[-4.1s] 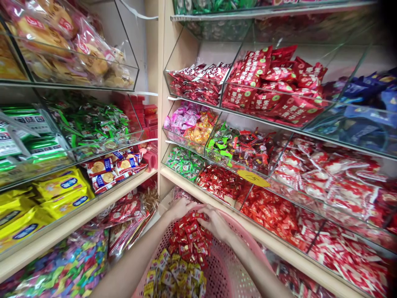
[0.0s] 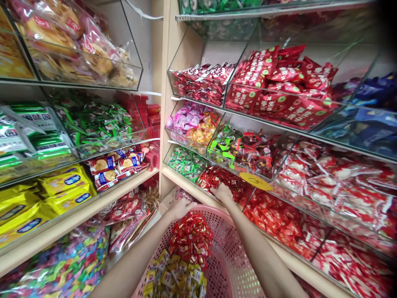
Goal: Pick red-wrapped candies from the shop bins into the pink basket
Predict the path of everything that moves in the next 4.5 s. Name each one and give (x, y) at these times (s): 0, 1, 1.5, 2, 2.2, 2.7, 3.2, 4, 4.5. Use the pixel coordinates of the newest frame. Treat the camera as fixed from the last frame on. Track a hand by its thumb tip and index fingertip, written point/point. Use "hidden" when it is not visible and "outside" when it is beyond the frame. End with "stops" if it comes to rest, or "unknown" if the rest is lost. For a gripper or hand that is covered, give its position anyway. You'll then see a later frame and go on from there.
pink plastic basket: (202, 257) (205, 255) (205, 252) (206, 255) (206, 258) (205, 254) (202, 256) (210, 256) (213, 272)
handful of shiny red candies: (214, 188) (195, 221) hidden hidden hidden hidden hidden hidden hidden
handful of shiny red candies: hidden hidden hidden hidden (224, 195) (200, 223) hidden hidden hidden
left hand: (196, 204)/(189, 212) (196, 204)/(189, 211) (196, 204)/(188, 212) (196, 203)/(188, 212) (196, 204)/(189, 212) (195, 203)/(189, 212) (195, 203)/(188, 212) (201, 204)/(193, 211) (206, 216)/(197, 222)
right hand: (212, 187)/(218, 190) (200, 228)/(198, 226) (223, 193)/(226, 192) unknown

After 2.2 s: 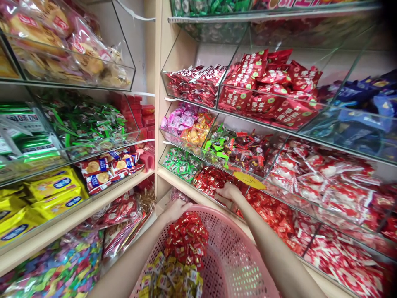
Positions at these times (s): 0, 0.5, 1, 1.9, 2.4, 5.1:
pink plastic basket: (202, 258) (200, 254) (198, 256) (205, 256) (208, 272) (235, 271)
handful of shiny red candies: (219, 195) (195, 224) hidden hidden hidden hidden
left hand: (191, 204)/(184, 213) (191, 204)/(184, 213) (191, 204)/(184, 213) (196, 204)/(189, 212) (201, 217)/(192, 223) (217, 231)/(206, 236)
right hand: (216, 191)/(222, 192) (196, 229)/(199, 226) (195, 226)/(195, 226) (230, 237)/(227, 244) (241, 261)/(238, 266) outside/(279, 291)

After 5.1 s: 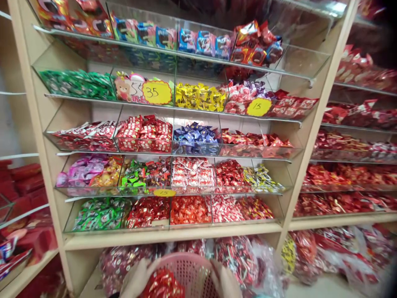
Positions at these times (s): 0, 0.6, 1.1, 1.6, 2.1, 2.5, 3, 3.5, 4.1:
pink plastic basket: (181, 281) outside (186, 294) outside outside outside outside (183, 297) outside
left hand: (158, 259)/(151, 276) (161, 256)/(153, 273) (171, 248)/(165, 261) (157, 252)/(150, 267) (160, 251)/(153, 267) (167, 247)/(159, 262) (163, 247)/(156, 263) (160, 247)/(153, 264) (154, 250)/(147, 267)
right hand: (214, 272)/(209, 264) (219, 270)/(213, 260) (225, 268)/(221, 258) (207, 259)/(204, 253) (207, 260)/(205, 252) (213, 260)/(211, 252) (208, 253)/(205, 252) (206, 238)/(204, 235) (206, 220)/(207, 222)

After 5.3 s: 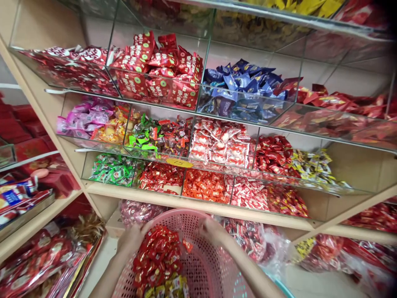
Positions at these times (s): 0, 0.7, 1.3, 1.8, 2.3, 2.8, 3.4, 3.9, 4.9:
pink plastic basket: (181, 261) (181, 263) (184, 268) (185, 278) (183, 270) (188, 263) (187, 273) (185, 272) (190, 259)
few orange-red wrapped candies: hidden hidden hidden (206, 216) (187, 243) (185, 243) (185, 243) hidden hidden
few orange-red wrapped candies: hidden hidden hidden hidden hidden hidden (211, 201) (188, 239) (186, 239)
left hand: (151, 222)/(147, 233) (146, 229)/(140, 244) (176, 210)/(168, 220) stops
right hand: (201, 231)/(200, 232) (225, 199)/(224, 199) (225, 199)/(225, 194) (206, 216)/(207, 215) (192, 236)/(191, 234) (221, 188)/(218, 180) (209, 202)/(208, 195) (193, 232)/(192, 237) (205, 188)/(205, 185)

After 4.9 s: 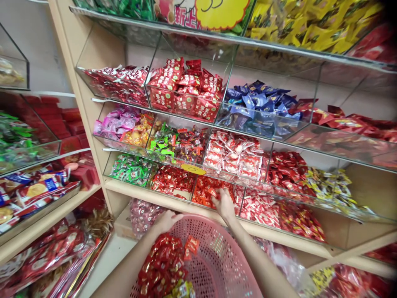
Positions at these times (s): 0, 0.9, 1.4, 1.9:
pink plastic basket: (195, 265) (194, 278) stops
few orange-red wrapped candies: (216, 195) (197, 256) (194, 258) (194, 258)
left hand: (182, 215)/(173, 224) (181, 217)/(172, 227) (176, 219)/(166, 232) (175, 221)/(165, 232)
right hand: (214, 195)/(215, 192) (202, 262)/(198, 250) (217, 203)/(214, 201) (217, 203)/(215, 198)

